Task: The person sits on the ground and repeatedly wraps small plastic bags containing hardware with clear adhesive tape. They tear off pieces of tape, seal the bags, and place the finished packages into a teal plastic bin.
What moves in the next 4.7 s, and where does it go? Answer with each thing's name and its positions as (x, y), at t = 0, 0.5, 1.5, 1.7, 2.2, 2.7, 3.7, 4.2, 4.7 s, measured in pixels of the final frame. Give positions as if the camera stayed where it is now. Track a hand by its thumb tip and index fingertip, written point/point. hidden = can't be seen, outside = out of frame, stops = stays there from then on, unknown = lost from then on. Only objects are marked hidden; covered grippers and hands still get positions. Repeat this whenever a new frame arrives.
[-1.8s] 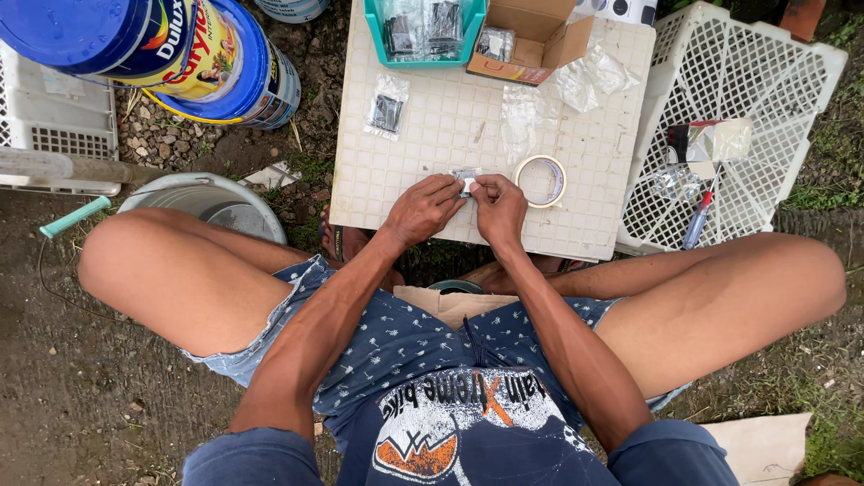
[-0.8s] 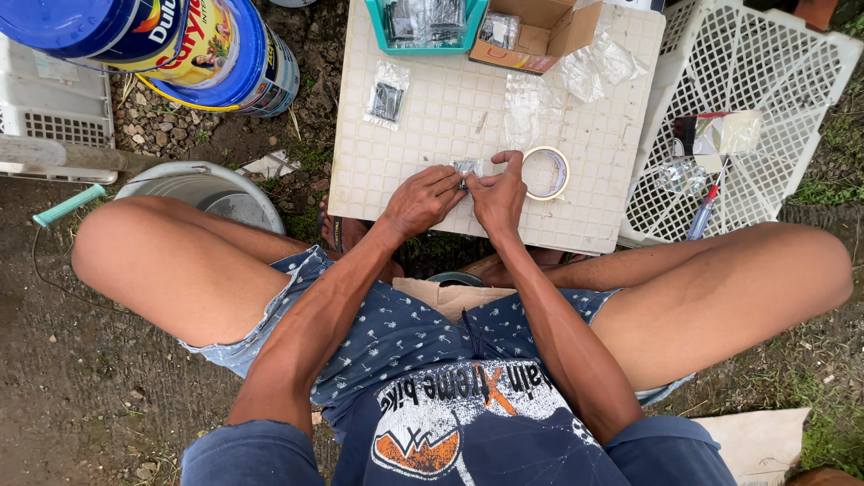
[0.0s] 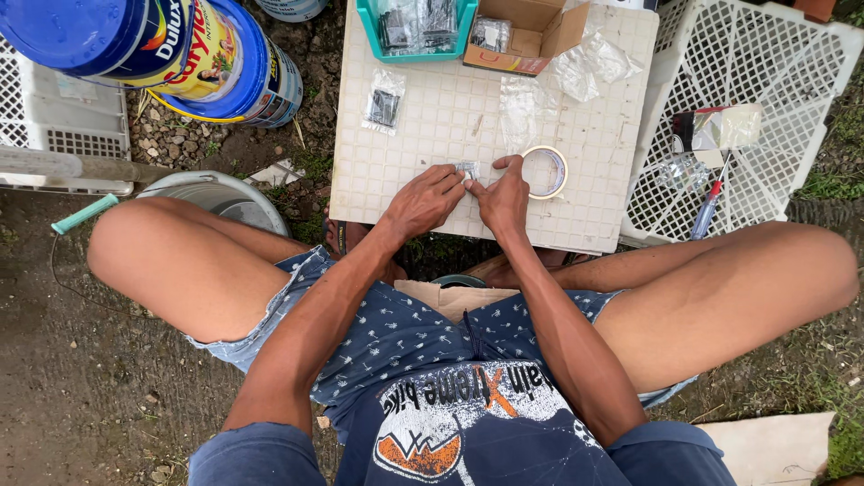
small clear bag of black nails: (466, 173) (462, 175) (468, 172) (473, 177) (478, 168) (482, 167) (497, 21) (491, 30) (491, 30)
left hand: (464, 192)/(458, 192) (463, 194)/(466, 197) (468, 197)/(474, 188) (470, 190)/(473, 180) (468, 191)/(479, 145) (482, 184)/(494, 138) (436, 166)/(429, 133) (389, 125)/(373, 103) (369, 108)/(362, 101)
right hand: (470, 183)/(497, 167) (477, 176)/(499, 163) (487, 209)/(480, 171) (498, 193)/(490, 159) (473, 181)/(493, 154) (483, 168)/(486, 166) (503, 32)/(523, 24) (495, 149)/(493, 138) (435, 145)/(432, 136)

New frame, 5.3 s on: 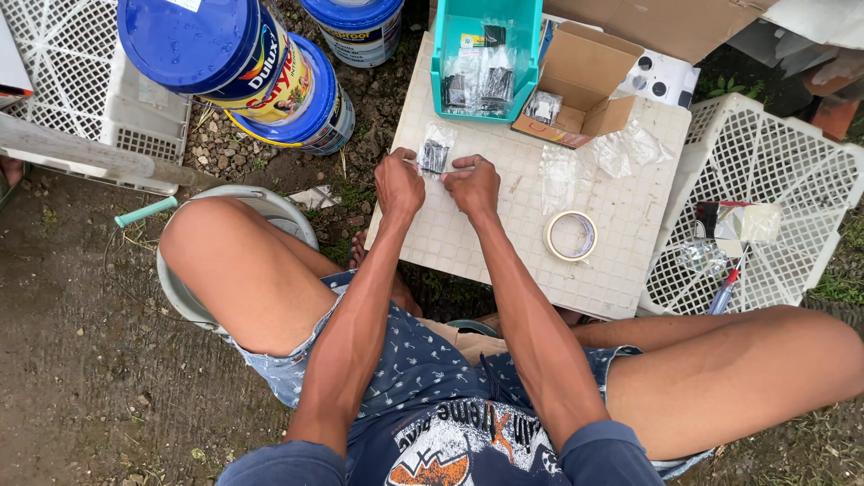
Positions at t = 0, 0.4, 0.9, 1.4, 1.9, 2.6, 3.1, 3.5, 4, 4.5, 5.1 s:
small clear bag of black nails: (435, 154) (447, 167) (470, 182) (469, 177) (469, 177) (509, 204) (512, 203) (508, 214) stops
roll of white tape: (571, 236) (571, 236) (571, 236) (571, 236) (571, 236) (571, 236) (571, 236) (576, 237) (583, 230) (593, 242) (598, 246)
left hand: (410, 168)/(415, 160) (425, 188)/(422, 165) (466, 215)/(467, 189) (477, 221)/(481, 186) (473, 223)/(481, 187) (519, 255)/(523, 218) (537, 242)/(542, 218) (581, 263)/(582, 258) (602, 252)/(601, 244) (611, 242)/(615, 241) (613, 247)/(610, 251)
right hand: (445, 183)/(452, 169) (465, 190)/(468, 178) (493, 213)/(495, 203) (488, 206)/(494, 194) (484, 204)/(493, 192) (526, 234)/(529, 226) (620, 258)/(620, 242) (595, 264)/(601, 256) (623, 247)/(622, 247) (621, 240)/(627, 239) (627, 246)/(646, 239)

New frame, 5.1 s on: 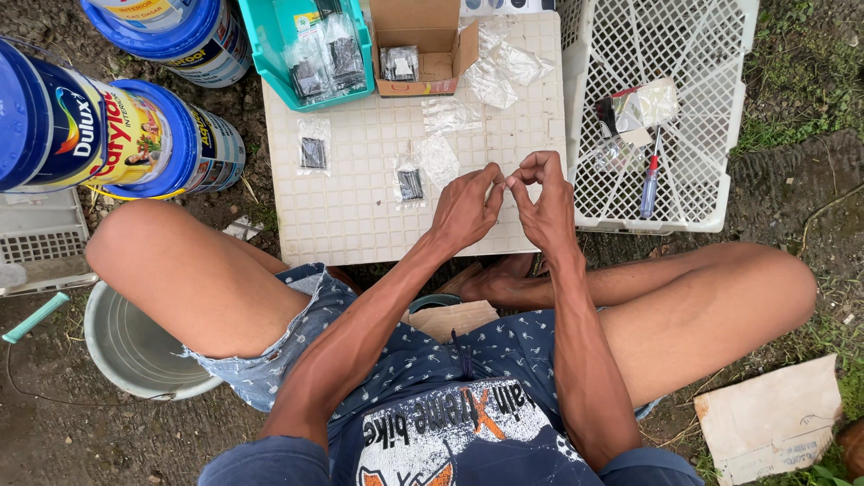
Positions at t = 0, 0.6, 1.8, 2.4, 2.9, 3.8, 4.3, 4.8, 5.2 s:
small piece of white tape: hidden (511, 180) (535, 162) (477, 151) (432, 149) (424, 152) (403, 166) stops
left hand: (499, 185)/(498, 189) (504, 188)/(501, 180) (508, 208)/(521, 199) (404, 164)/(389, 142) (396, 169)/(389, 164) (395, 169)/(400, 164) (395, 167)/(393, 155) (398, 171)/(393, 157) (398, 171)/(397, 161)
right hand: (512, 179)/(525, 166) (517, 181)/(529, 160) (537, 164)/(596, 121) (476, 160)/(490, 136) (432, 155)/(432, 140) (421, 155)/(423, 148) (414, 162)/(423, 124) (412, 166)/(415, 128) (414, 169)/(417, 137)

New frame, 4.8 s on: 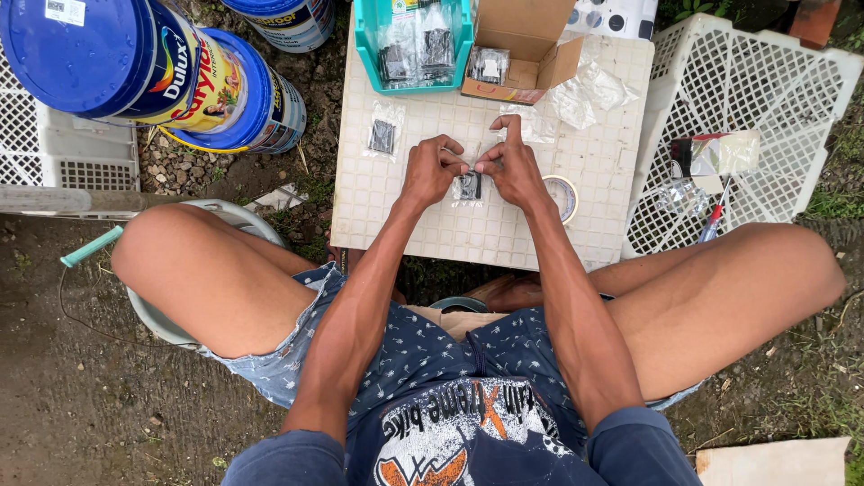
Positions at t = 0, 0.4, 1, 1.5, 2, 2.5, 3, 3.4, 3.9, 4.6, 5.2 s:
small piece of white tape: (471, 167) (473, 170) (472, 170) (475, 177) hidden hidden hidden (487, 185) (479, 193) hidden hidden
left hand: (464, 169)/(461, 155) (463, 169)/(465, 159) (464, 167)/(467, 166) (456, 178)/(467, 180) (462, 183)/(463, 191) (460, 191)/(456, 196) (462, 214)/(458, 200) (466, 210)/(461, 206) stops
right hand: (480, 167)/(493, 131) (482, 171)/(493, 140) (482, 173)/(499, 139) (493, 181)/(501, 153) (495, 185)/(487, 178) (483, 202)/(474, 196) (495, 206)/(481, 190) (485, 184)/(488, 182) (481, 197)/(481, 186) (480, 198)/(506, 174) (476, 197)/(510, 172)

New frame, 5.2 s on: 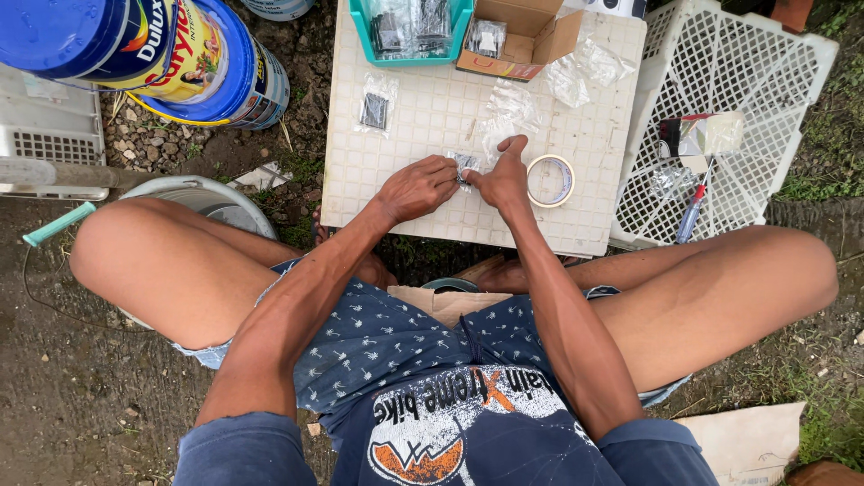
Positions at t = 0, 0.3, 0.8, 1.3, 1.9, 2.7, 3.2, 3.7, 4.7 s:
small clear bag of black nails: (463, 169) (466, 173) (465, 174) (468, 173) (470, 168) (492, 27) (485, 35) stops
left hand: (460, 182)/(455, 181) (456, 184)/(464, 170) (456, 184)/(468, 174) (455, 182)/(471, 173) (465, 191)/(487, 133) (446, 178)/(444, 151) (424, 145)/(424, 130) (391, 113)/(352, 89) (368, 104)/(338, 90)
right hand: (469, 173)/(504, 148) (469, 176)/(500, 155) (470, 192)/(499, 161) (482, 183)/(496, 172) (473, 165)/(485, 155) (499, 29)/(514, 4) (535, 121)/(544, 94) (505, 192)/(511, 170) (472, 192)/(473, 173)

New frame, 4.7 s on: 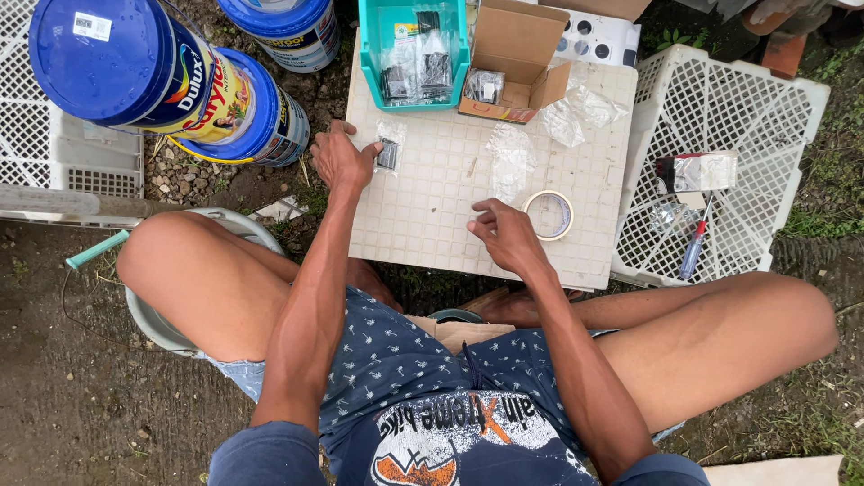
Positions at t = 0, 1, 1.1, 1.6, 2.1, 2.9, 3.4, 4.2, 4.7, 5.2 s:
small clear bag of black nails: (387, 153) (385, 152) (386, 153) (428, 177) (476, 206) (476, 211) stops
left hand: (378, 147)/(352, 134) (372, 157)/(369, 165) (372, 158)/(368, 165) (411, 180)/(406, 187) (460, 215)/(455, 227) (463, 204)/(465, 197) (460, 201)/(462, 199) (476, 229)/(473, 206) (473, 232)/(469, 202) (482, 236)/(481, 209)
right hand: (471, 226)/(474, 209) (403, 132)/(402, 131) (405, 132)/(403, 132) (450, 157)/(451, 160) (492, 179)/(493, 180) (489, 204)/(482, 196) (491, 204)/(484, 200) (498, 211)/(494, 193) (495, 209)/(489, 203) (494, 206)/(484, 204)

